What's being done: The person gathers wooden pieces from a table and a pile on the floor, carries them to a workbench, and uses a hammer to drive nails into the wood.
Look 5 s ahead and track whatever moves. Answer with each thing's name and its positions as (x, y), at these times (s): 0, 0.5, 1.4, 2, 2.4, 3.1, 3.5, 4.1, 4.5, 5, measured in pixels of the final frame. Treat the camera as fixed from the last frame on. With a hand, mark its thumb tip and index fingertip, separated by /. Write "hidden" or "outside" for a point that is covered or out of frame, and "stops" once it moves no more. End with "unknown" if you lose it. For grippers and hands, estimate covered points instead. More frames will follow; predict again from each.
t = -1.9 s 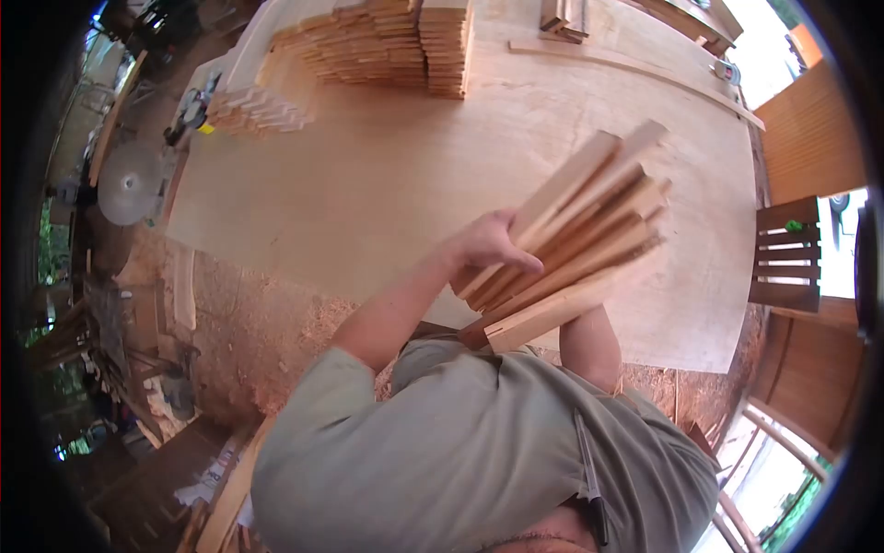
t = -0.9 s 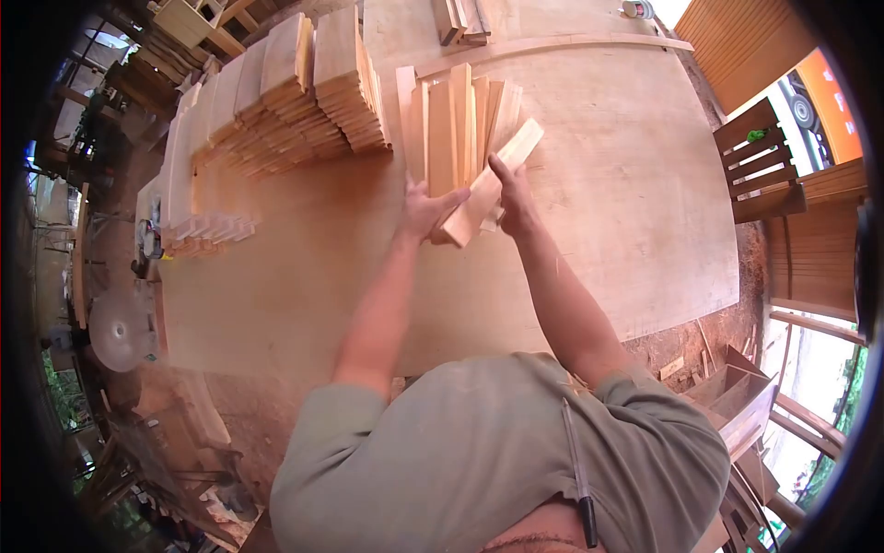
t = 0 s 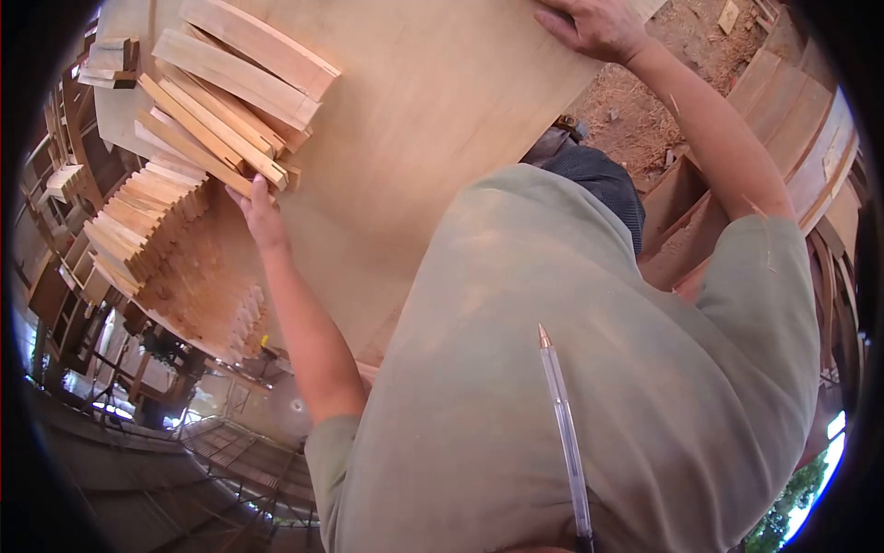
bundle of light wooden slats: (242, 97) (237, 101) (239, 98) (240, 99) (236, 101) (239, 115) (231, 120) (201, 129) (179, 124) (175, 134)
left hand: (258, 175)/(233, 183) (279, 188)/(250, 187) (284, 186)/(254, 187) (288, 187)/(255, 185) (284, 189)/(253, 187) (288, 191)/(254, 183) (289, 192)/(262, 171) (250, 197)/(274, 177) (222, 152)/(247, 143) (381, 237)/(389, 230)

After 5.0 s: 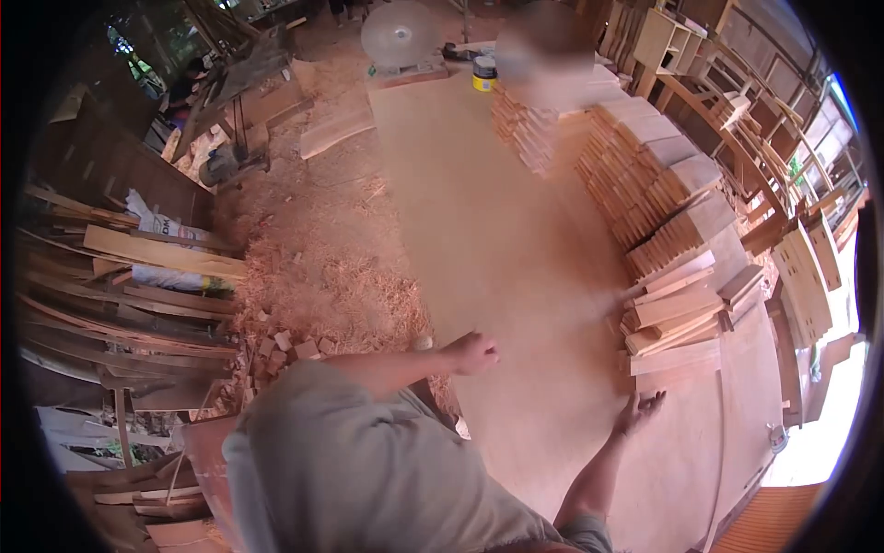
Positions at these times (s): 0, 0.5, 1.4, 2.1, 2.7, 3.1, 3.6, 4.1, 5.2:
left hand: (499, 357)/(493, 358) (410, 346)/(430, 338) (261, 294)/(264, 297) (243, 163)/(240, 165) (283, 108)/(284, 115) (264, 120)/(261, 123) (283, 62)/(280, 68) (306, 24)/(305, 28) (235, 72)/(232, 76)
right hand: (636, 393)/(659, 393) (372, 264)/(375, 264) (269, 128)/(276, 136) (290, 119)/(306, 118) (307, 57)/(315, 52) (315, 57)/(318, 58) (325, 46)/(326, 50) (325, 21)/(328, 23) (338, 12)/(342, 13)

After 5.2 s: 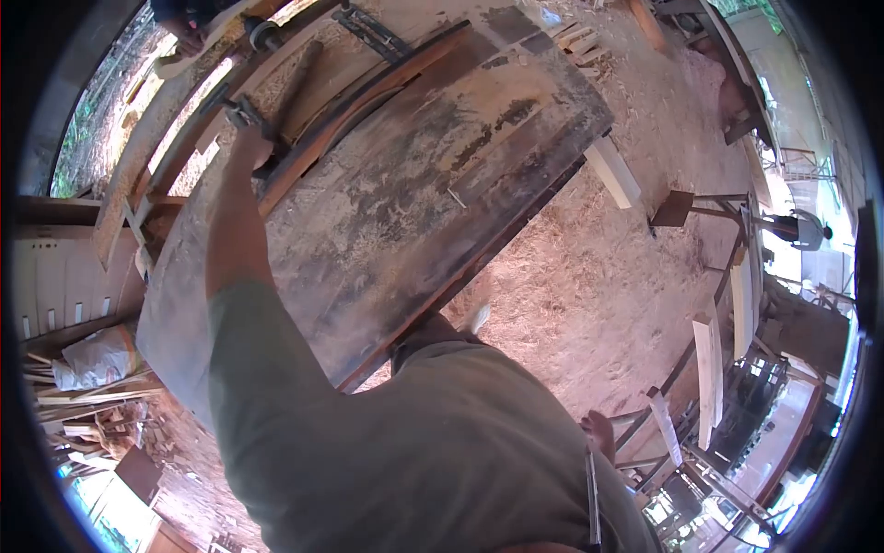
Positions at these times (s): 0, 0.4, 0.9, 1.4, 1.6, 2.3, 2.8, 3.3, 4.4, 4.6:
claw hammer with wooden handle: (293, 88) (144, 162) (562, 247) (645, 147) (660, 122) (605, 158) (608, 155) (619, 150) (644, 120) (602, 162)
short flat wooden plank with nails: (497, 160) (497, 160) (497, 160) (518, 152) (504, 148) (489, 152) (483, 152) (485, 153) (468, 158) (481, 156)
left hand: (267, 143)/(259, 141) (175, 206)/(172, 212) (575, 260)/(559, 268) (538, 152)/(523, 148) (526, 151)/(512, 143) (515, 155)/(498, 140) (505, 161)/(495, 158) (513, 157)/(502, 157) (490, 165)/(475, 155) (508, 158)/(494, 158)
right hand: (588, 411)/(585, 411) (632, 330)/(631, 325) (620, 224)/(612, 198) (645, 142)/(640, 150) (660, 107)/(652, 115) (600, 136)/(599, 149) (599, 144)/(601, 153) (610, 130)/(609, 145) (639, 103)/(632, 113) (605, 138)/(604, 147)

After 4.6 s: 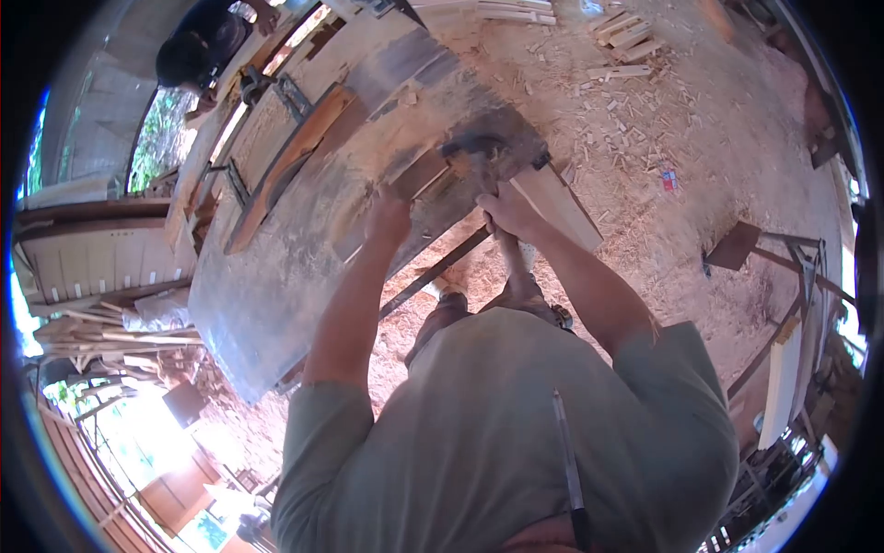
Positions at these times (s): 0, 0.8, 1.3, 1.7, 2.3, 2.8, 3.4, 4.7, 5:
claw hammer with wooden handle: (497, 210) (582, 144) (562, 166) (565, 203) (593, 200) (616, 232) (564, 192) (581, 153) (580, 150)
short flat wooden plank with nails: (394, 200) (383, 209) (375, 245) (450, 275) (505, 259) (469, 225) (486, 229) (474, 230) (479, 222)
left hand: (407, 205)/(400, 204) (407, 209)/(400, 206) (407, 242)/(402, 236) (471, 243)/(501, 237) (460, 249)/(483, 275) (460, 243)/(477, 268) (477, 253)/(497, 270) (472, 258)/(490, 280) (476, 257)/(495, 280)
right hand: (502, 179)/(508, 189) (576, 119)/(572, 135) (538, 158)/(546, 165) (545, 191)/(550, 179) (581, 182)/(586, 178) (593, 207)/(597, 205) (528, 161)/(528, 173) (542, 123)/(543, 102) (542, 141)/(533, 120)

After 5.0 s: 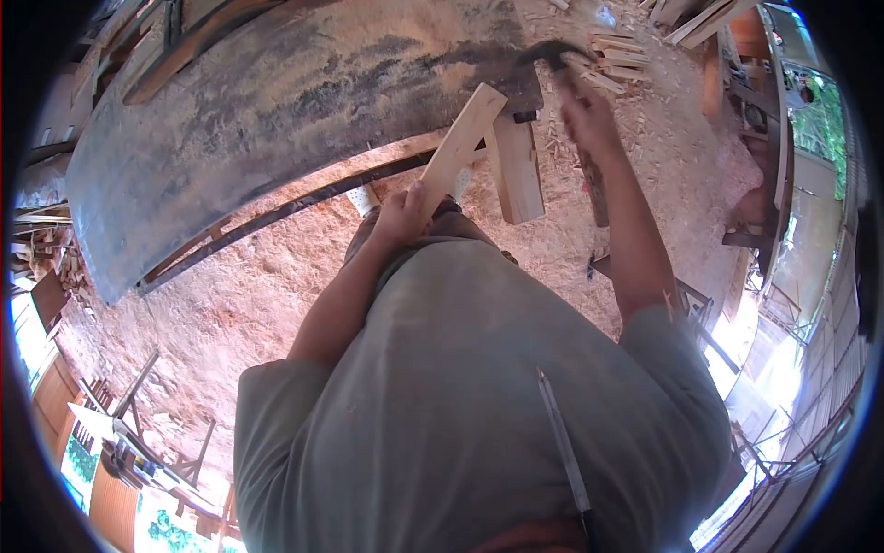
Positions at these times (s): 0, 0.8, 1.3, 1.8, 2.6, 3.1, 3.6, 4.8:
claw hammer with wooden handle: (580, 131) (576, 137) (553, 150) (609, 171) (584, 144) (594, 141) (582, 143) (585, 147)
short flat wooden plank with nails: (454, 149) (444, 159) (440, 152) (499, 120) stops
left hand: (419, 182)/(427, 213) (416, 193)/(420, 218) (411, 189)/(413, 210) (478, 123)/(465, 160) stops
right hand: (551, 105)/(549, 82) (557, 95)/(558, 78) (538, 118)/(539, 96) (603, 152)/(600, 159) (579, 135)/(584, 133) (578, 144)/(585, 138) (572, 134)/(583, 128) (576, 138)/(582, 141)

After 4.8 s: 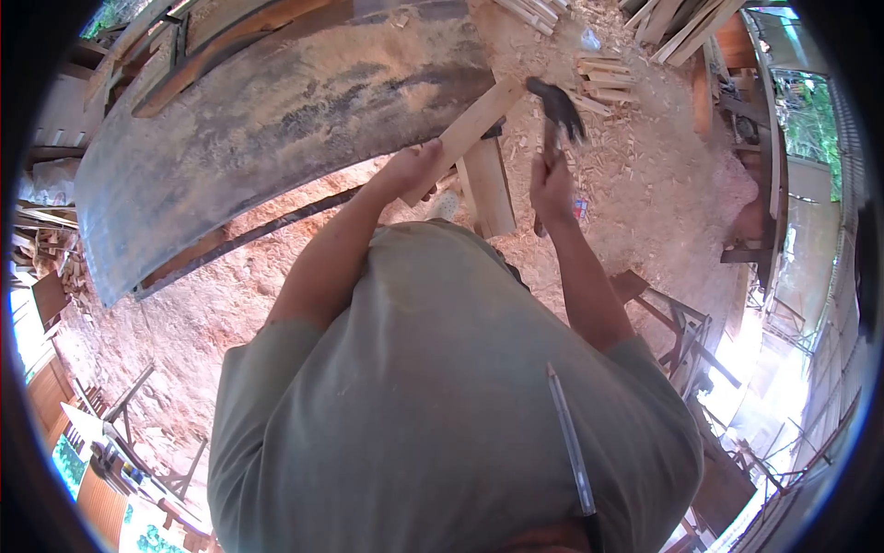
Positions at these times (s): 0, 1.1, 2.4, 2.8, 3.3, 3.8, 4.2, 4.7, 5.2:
claw hammer with wooden handle: (548, 155) (542, 142) (562, 152) (523, 144) (502, 150) (535, 164) (525, 169) stops
short flat wooden plank with nails: (461, 138) (463, 131) (472, 22) (469, 40) (469, 35) (385, 92) (364, 98) (337, 127) (341, 197)
left hand: (439, 140)/(433, 176) (437, 139)/(432, 171) outside outside/(484, 3) (492, 7)/(486, 12) (334, 85)/(348, 86) (308, 126)/(314, 109) (288, 148)/(298, 125) (350, 219)/(340, 166)
right hand: (538, 147)/(547, 150) (530, 131)/(538, 139) (540, 141)/(549, 143) (515, 138)/(522, 140) (496, 141)/(505, 143) (521, 149)/(523, 154) (506, 154)/(511, 143) (513, 169)/(513, 151) (499, 172)/(508, 161)

